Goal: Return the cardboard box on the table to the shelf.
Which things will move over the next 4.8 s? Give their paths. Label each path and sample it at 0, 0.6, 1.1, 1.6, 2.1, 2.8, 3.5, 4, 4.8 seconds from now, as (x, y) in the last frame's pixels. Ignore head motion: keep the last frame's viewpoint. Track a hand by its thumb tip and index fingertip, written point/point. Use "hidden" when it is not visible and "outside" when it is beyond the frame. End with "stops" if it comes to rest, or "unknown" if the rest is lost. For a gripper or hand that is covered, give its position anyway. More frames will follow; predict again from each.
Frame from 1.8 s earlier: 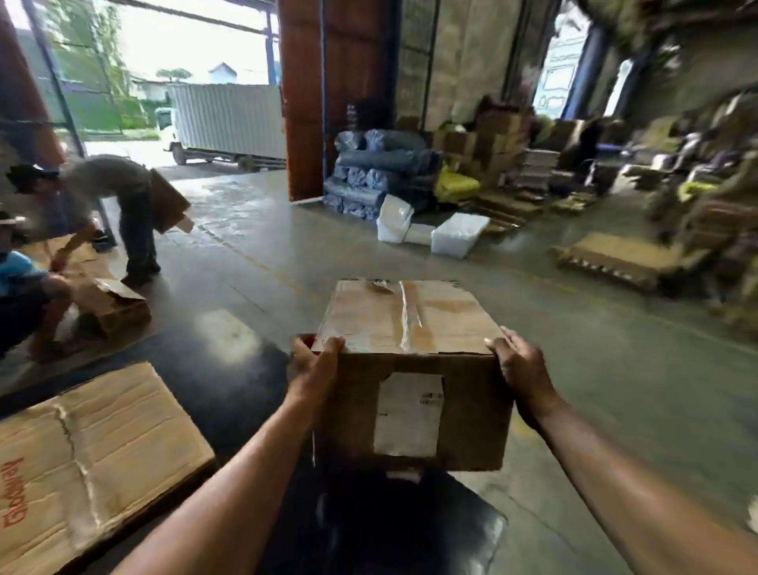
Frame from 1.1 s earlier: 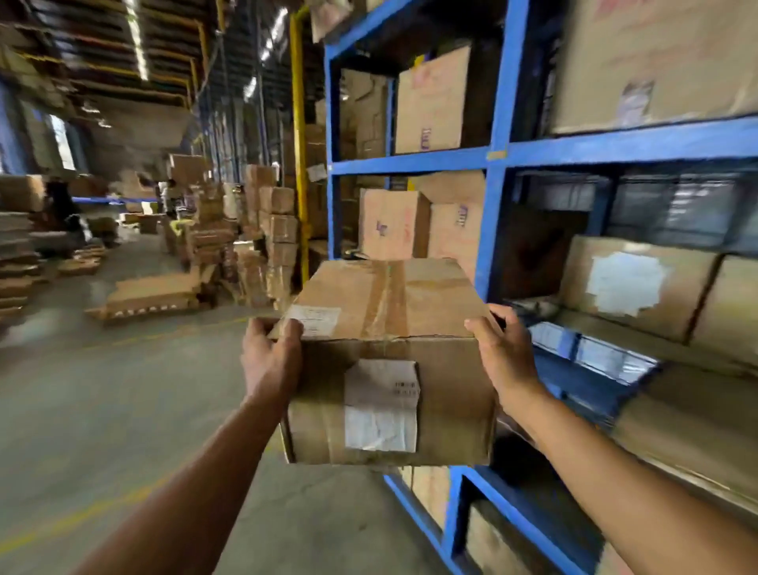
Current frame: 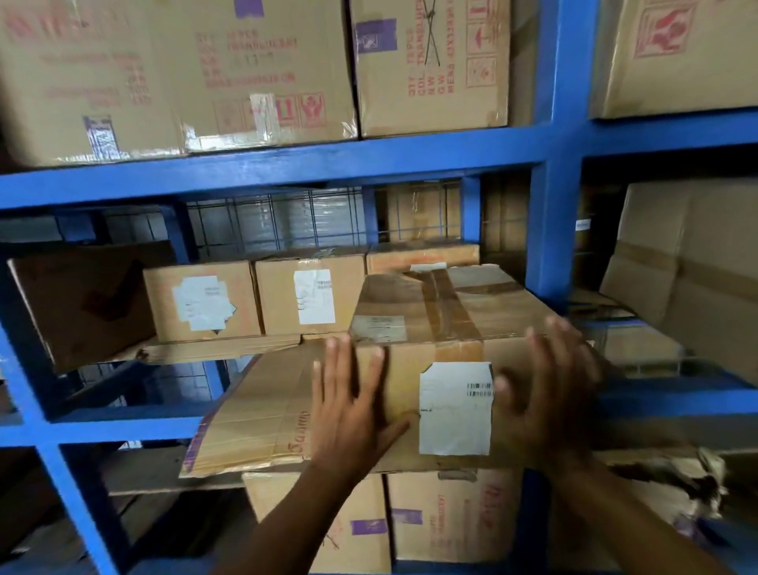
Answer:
brown-taped cardboard box with white label: (456, 368) (446, 336) (402, 354) stops
left hand: (417, 413)/(372, 338) (410, 403)/(396, 341) (237, 406)/(219, 358) outside unknown
right hand: (502, 368)/(535, 323) (471, 387)/(484, 332) (266, 376)/(257, 351) outside unknown

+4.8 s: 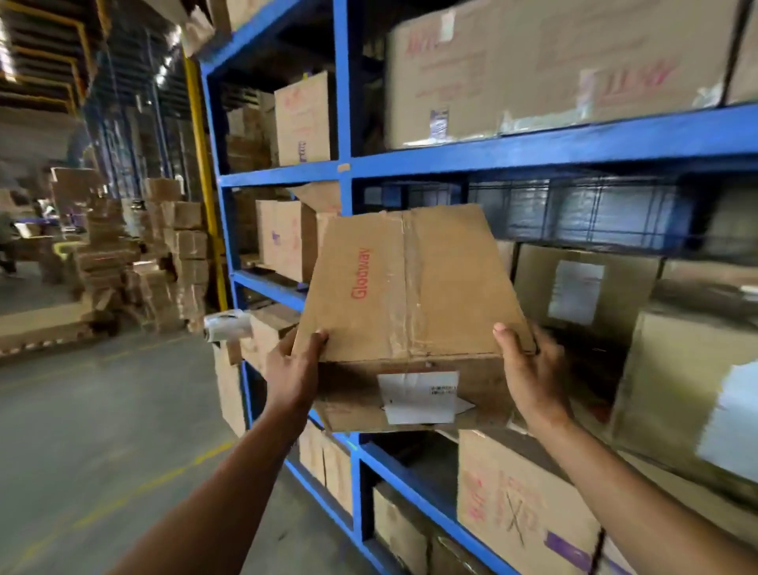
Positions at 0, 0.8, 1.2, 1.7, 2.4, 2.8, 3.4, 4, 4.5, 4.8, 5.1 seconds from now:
clear-taped Glodway cardboard box: (411, 318) (489, 338) (520, 334) (523, 318) hidden hidden hidden hidden (528, 329) stops
brown-taped Glodway cardboard box: hidden hidden hidden hidden hidden hidden hidden outside (274, 357) (340, 345) (353, 339)
left hand: (325, 327)/(328, 329) (437, 332)/(406, 282) (465, 347)/(457, 295) (457, 335)/(456, 280) outside unknown
right hand: (498, 324)/(497, 315) (497, 396)/(524, 348) (525, 372)/(550, 329) (514, 337)/(532, 311) outside unknown

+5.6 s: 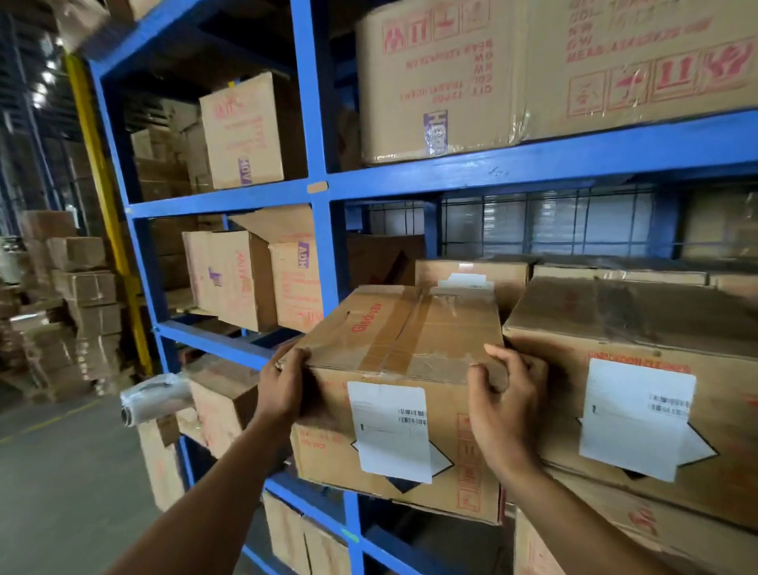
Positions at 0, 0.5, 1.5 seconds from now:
brown-taped Glodway cardboard box: (400, 397) (374, 355) (408, 342)
left hand: (303, 349)/(315, 349) (337, 312)/(318, 296) (380, 392)/(385, 343)
right hand: (471, 364)/(482, 346) (451, 334)/(487, 317) (438, 401)/(449, 351)

